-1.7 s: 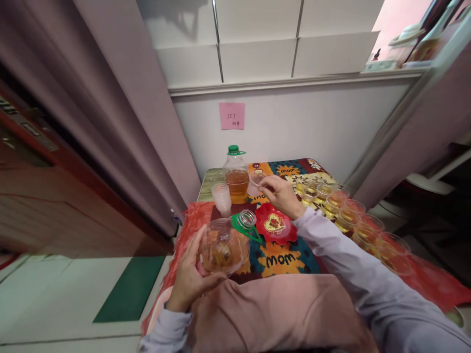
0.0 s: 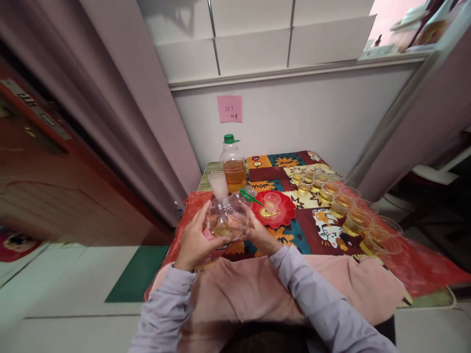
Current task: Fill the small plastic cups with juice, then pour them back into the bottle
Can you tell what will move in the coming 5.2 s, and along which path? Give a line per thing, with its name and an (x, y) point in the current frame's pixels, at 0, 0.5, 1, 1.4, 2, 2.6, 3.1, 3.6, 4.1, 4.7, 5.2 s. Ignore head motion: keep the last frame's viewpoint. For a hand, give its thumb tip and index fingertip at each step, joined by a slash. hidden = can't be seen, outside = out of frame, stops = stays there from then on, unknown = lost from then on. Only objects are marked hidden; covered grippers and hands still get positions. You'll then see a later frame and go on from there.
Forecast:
large clear bottle with pink label: (227, 220) (224, 229) (225, 228) (224, 229) (221, 228) (219, 228) (221, 223) (223, 220) (221, 225) stops
left hand: (230, 237)/(212, 201) (197, 227)/(194, 214) (200, 236)/(203, 227) (198, 235)/(198, 223) unknown
right hand: (241, 228)/(238, 204) (251, 216)/(243, 200) (256, 207)/(245, 201) (255, 205)/(245, 202) (255, 201)/(243, 202) (256, 209)/(245, 202) (258, 213)/(247, 198) (261, 207)/(248, 197) (253, 215)/(247, 200) stops

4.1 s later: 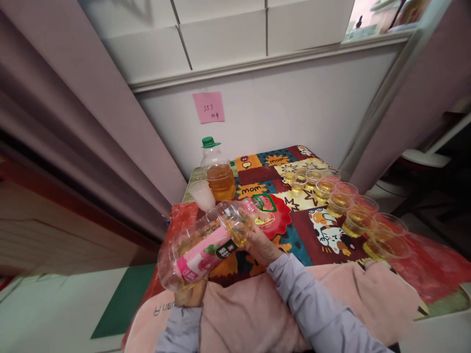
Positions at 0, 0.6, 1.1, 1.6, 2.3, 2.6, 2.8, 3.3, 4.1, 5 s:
right hand: (242, 234)/(236, 213) (242, 233)/(236, 211) (241, 233)/(236, 212) (242, 231)/(236, 212) (244, 231)/(235, 213) (243, 230)/(234, 215) (243, 229)/(235, 215) (243, 228)/(235, 216) (245, 227)/(233, 217) (247, 225)/(234, 214)

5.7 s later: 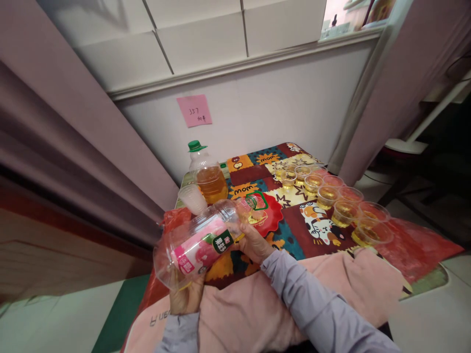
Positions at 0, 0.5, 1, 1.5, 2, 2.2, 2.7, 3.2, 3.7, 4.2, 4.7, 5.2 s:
right hand: (238, 225)/(226, 214) (237, 225)/(226, 214) (238, 225)/(226, 214) (238, 224)/(226, 214) (239, 225)/(227, 213) (238, 225)/(228, 212) (238, 225)/(227, 213) (239, 225)/(227, 214) (238, 225)/(228, 212) (239, 225)/(228, 211) (235, 229)/(230, 213) (229, 238)/(232, 212)

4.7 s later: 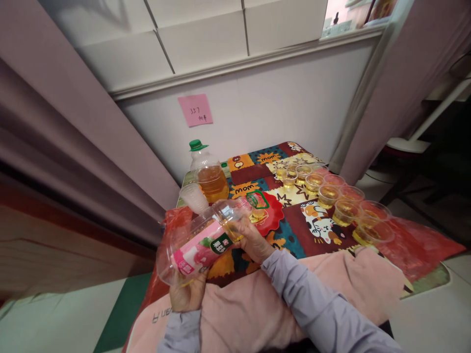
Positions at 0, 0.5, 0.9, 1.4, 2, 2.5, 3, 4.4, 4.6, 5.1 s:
small clear plastic cup: (258, 208) (258, 208) (258, 208) (258, 208) (258, 208) (255, 201) (261, 192) (296, 186) (293, 187) (293, 190)
right hand: (236, 228)/(231, 211) (230, 236)/(233, 211) (229, 241)/(232, 210) (227, 246)/(228, 213) (260, 214)/(260, 204) (250, 212)/(254, 198) (256, 200)/(260, 180) (293, 189)/(297, 172) (291, 188)/(296, 172) (225, 186)/(221, 181)

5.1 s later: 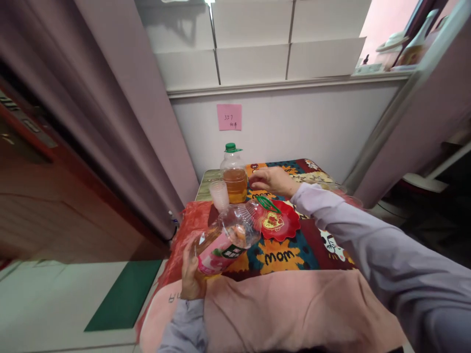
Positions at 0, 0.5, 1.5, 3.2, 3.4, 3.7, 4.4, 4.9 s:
small clear plastic cup: hidden (218, 192) (220, 186) (218, 193) (219, 192) (221, 183) (279, 208) (276, 213)
right hand: (253, 186)/(249, 181) (229, 196)/(220, 186) (225, 190)/(227, 188) (221, 196)/(227, 193) (219, 196)/(227, 192) (217, 192)/(228, 186) (276, 211)/(283, 211) (276, 212)/(288, 191)

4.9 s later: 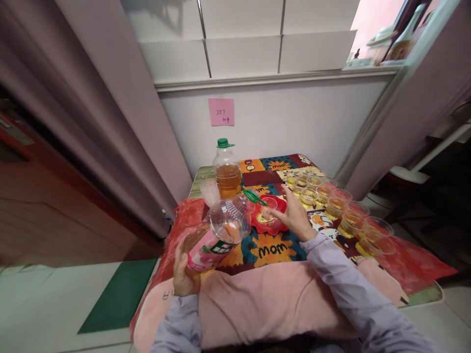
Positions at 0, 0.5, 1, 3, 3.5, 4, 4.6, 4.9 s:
left hand: (185, 252)/(187, 235) (185, 251)/(187, 235) (174, 251)/(192, 234) (190, 239)/(190, 233) unknown
right hand: (269, 207)/(280, 186) (243, 246)/(244, 212) (246, 232)/(242, 210) (253, 225)/(250, 207) (254, 223)/(252, 206) (255, 222)/(251, 206) stops

